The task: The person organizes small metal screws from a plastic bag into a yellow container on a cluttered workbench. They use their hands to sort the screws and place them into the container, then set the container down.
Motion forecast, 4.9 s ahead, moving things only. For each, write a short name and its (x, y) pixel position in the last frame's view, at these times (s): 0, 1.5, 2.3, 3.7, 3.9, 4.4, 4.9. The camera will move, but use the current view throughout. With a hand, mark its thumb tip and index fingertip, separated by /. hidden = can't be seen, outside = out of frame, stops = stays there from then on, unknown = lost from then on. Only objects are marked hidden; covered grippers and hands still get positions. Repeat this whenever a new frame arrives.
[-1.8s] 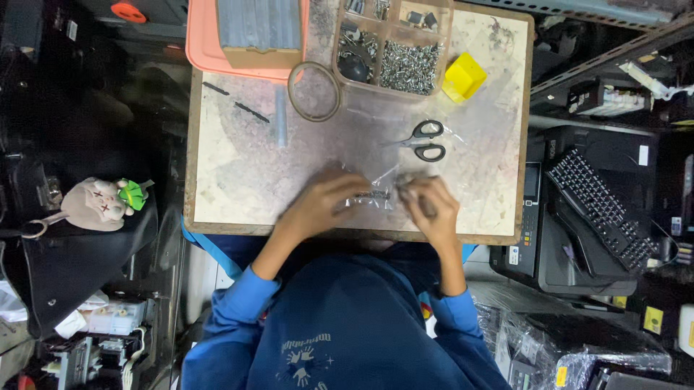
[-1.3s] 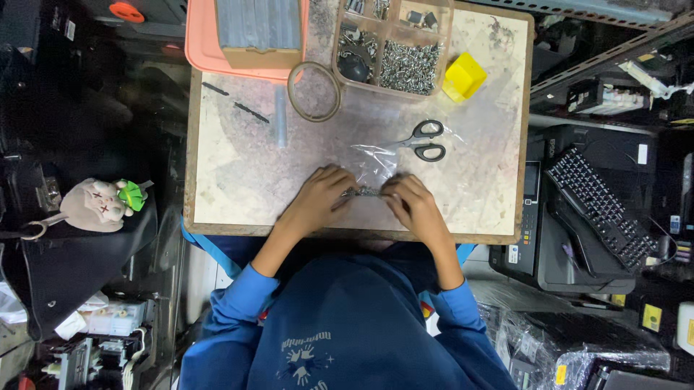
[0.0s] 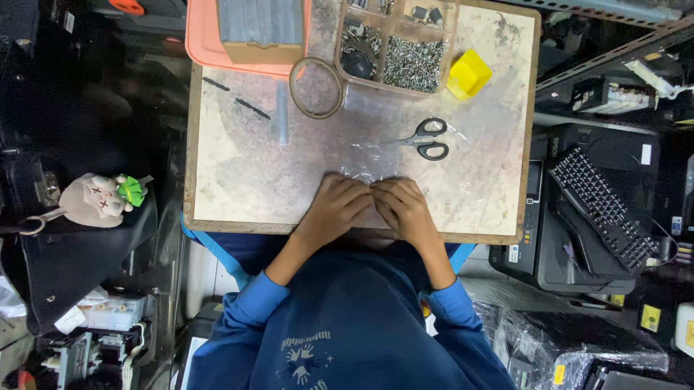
clear plastic bag of screws: (370, 184) (366, 179) (368, 168) (366, 171) (368, 171) stops
left hand: (371, 202)/(374, 199) (343, 184)/(343, 177) (343, 165)/(368, 144) (343, 173)/(341, 170) (345, 169)/(340, 170) (351, 177)/(359, 174) (344, 173)/(350, 162)
right hand: (374, 196)/(369, 193) (392, 183)/(388, 182) (355, 181)/(342, 180) (393, 171)/(394, 150) (394, 169)/(397, 148) (384, 178)/(383, 168) (395, 172)/(393, 157)

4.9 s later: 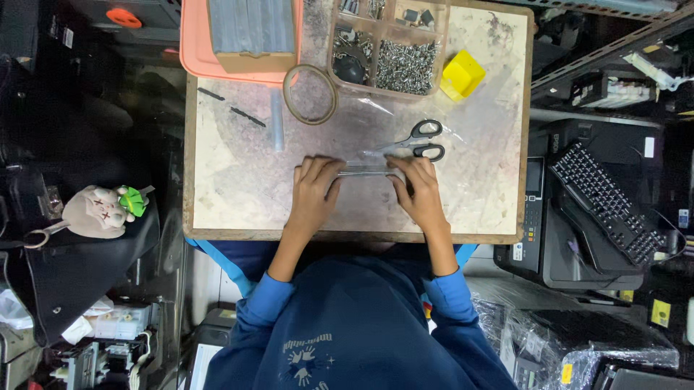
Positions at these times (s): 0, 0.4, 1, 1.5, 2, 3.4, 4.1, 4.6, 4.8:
left hand: (340, 178)/(346, 167) (340, 176)/(339, 171) (344, 176)/(338, 177) (341, 178)/(340, 175) (340, 179)/(347, 169) (342, 186)/(352, 180) (343, 175)/(346, 168) (343, 172)/(340, 171) (343, 172)/(339, 171)
right hand: (391, 176)/(388, 161) (391, 173)/(388, 157) (387, 175)/(390, 152) (388, 177)/(386, 165) (386, 180)/(384, 162) (385, 179)/(391, 158) (388, 176)/(394, 150) (393, 171)/(401, 147) (395, 171)/(402, 147)

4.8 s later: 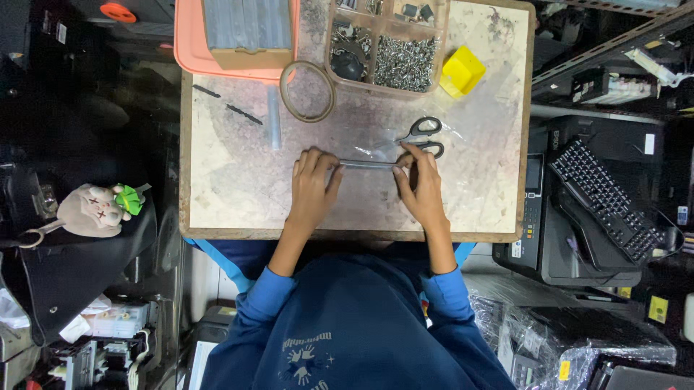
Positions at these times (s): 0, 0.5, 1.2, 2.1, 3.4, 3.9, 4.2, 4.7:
clear plastic bag of screws: (367, 164) (367, 162) (366, 162) (366, 163) (367, 167) (363, 165) (352, 166) (356, 166)
left hand: (341, 170)/(338, 168) (337, 169)/(335, 166) (341, 171)/(345, 161) (342, 168)/(347, 161) (343, 167)/(337, 167) (344, 169)/(354, 147) (344, 168)/(347, 141) (348, 170)/(348, 144)
right hand: (394, 169)/(401, 144) (398, 166)/(410, 144) (391, 170)/(394, 145) (387, 171)/(385, 155) (397, 168)/(408, 140) (375, 174)/(374, 161) (355, 168)/(346, 161) (360, 172)/(354, 160)

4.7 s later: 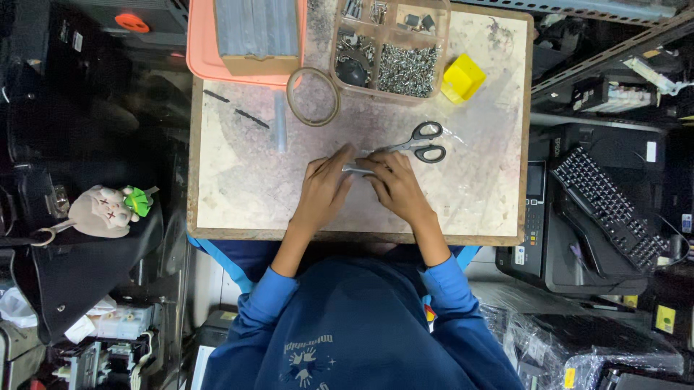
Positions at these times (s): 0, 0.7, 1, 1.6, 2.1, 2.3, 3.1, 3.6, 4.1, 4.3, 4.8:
clear plastic bag of screws: (360, 169) (368, 169) stops
left hand: (352, 173)/(353, 148) (345, 175)/(352, 165) (345, 175)/(345, 168) (362, 168)/(361, 151) (361, 166)/(361, 163) (362, 175)/(362, 166) (365, 172)/(364, 165) (365, 172)/(364, 167) (363, 173)/(363, 168) (363, 174)/(362, 169) (361, 173)/(357, 173)
right hand: (364, 175)/(359, 163) (385, 177)/(380, 167) (392, 172)/(389, 160) (390, 167)/(395, 146) (388, 168)/(392, 147) (383, 176)/(385, 157) (412, 131)/(414, 130) (408, 102)/(414, 90) (409, 104)/(412, 107) (410, 102)/(411, 105) (439, 99)/(441, 98)

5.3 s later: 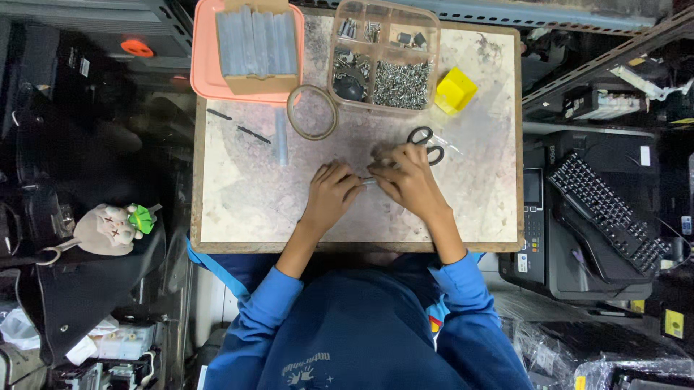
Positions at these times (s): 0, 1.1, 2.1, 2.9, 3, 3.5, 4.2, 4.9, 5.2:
clear plastic bag of screws: (369, 180) (365, 182) (252, 138) (267, 138) stops
small yellow container: (455, 91) (455, 91) (455, 91) (457, 81) (415, 87) (375, 58) (366, 55) (369, 60) (369, 60)
left hand: (363, 183)/(358, 186) (362, 184)/(358, 188) (253, 150)/(252, 164) (371, 151)/(346, 87) (408, 146)/(385, 52) (383, 85)/(362, 39) (375, 78)/(354, 30) (375, 82)/(359, 35) (374, 81)/(360, 35)
right hand: (373, 174)/(374, 171) (371, 186)/(370, 181) (471, 156)/(483, 140) (442, 103)/(498, 47) (411, 118)/(450, 36) (421, 78)/(421, 71) (402, 84)/(404, 76) (388, 55)/(384, 50) (402, 78)/(397, 71)

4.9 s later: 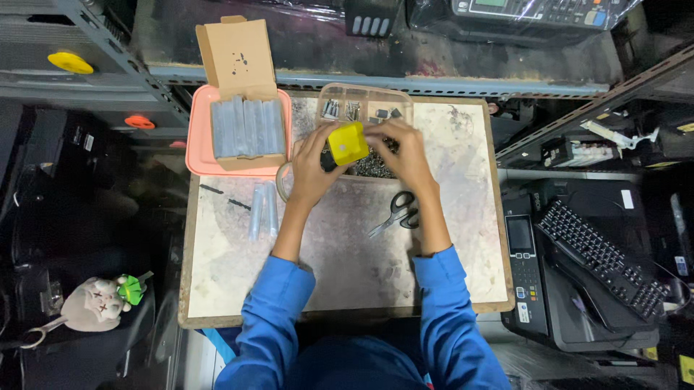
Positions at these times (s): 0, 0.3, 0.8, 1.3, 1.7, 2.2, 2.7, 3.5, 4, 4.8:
pinch of small metal screws: hidden hidden hidden hidden (384, 135) (372, 137) (367, 139) (365, 143) (355, 156) (356, 156)
right hand: (365, 139)/(362, 135) (382, 151)/(377, 145) (376, 158)/(372, 143) (378, 158)/(375, 154) (379, 137)/(379, 126) (368, 140)/(369, 131) (367, 145)/(364, 136) (370, 146)/(368, 140) (367, 151)/(362, 139) (371, 172)/(371, 158)

